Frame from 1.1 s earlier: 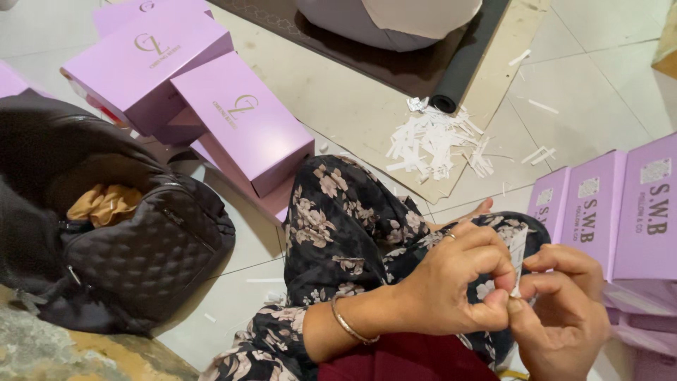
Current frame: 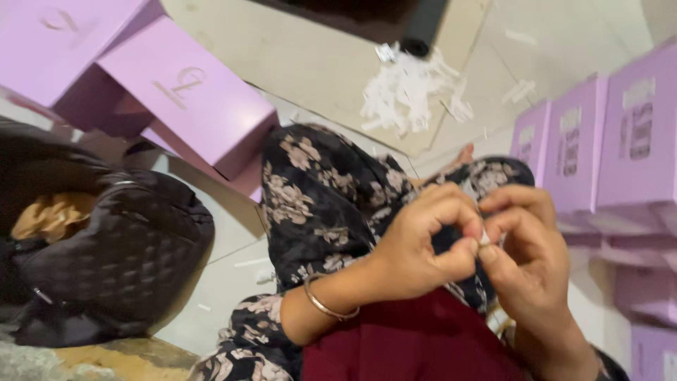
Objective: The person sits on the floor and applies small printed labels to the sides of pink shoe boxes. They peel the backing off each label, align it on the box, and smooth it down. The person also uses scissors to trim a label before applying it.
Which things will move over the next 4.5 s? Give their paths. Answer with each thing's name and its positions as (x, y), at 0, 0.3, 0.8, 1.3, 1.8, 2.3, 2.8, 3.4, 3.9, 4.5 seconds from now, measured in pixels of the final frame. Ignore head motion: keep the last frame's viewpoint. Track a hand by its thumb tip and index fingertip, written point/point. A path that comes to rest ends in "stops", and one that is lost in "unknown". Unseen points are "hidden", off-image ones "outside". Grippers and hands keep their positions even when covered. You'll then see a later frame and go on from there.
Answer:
white printed label strip with backing: (479, 220) (478, 215) (478, 208) (479, 213) (493, 220) (502, 200) (510, 199) (514, 186) (502, 195) (503, 215)
left hand: (472, 245)/(465, 241) (469, 246)/(464, 242) (475, 253)/(467, 244) (470, 251)/(464, 244) (467, 233)/(476, 234) (484, 237)/(481, 221) (475, 224)/(479, 217) (492, 234)/(496, 222) (492, 237)/(495, 225) (468, 217)/(470, 211)
right hand: (481, 249)/(488, 243) (479, 249)/(488, 245) (476, 252)/(490, 249) (479, 252)/(485, 253) (490, 239)/(500, 239) (485, 236)/(498, 234) (502, 239)/(507, 226) (497, 242)/(503, 232) (499, 236)/(501, 235) (522, 233)/(516, 234)

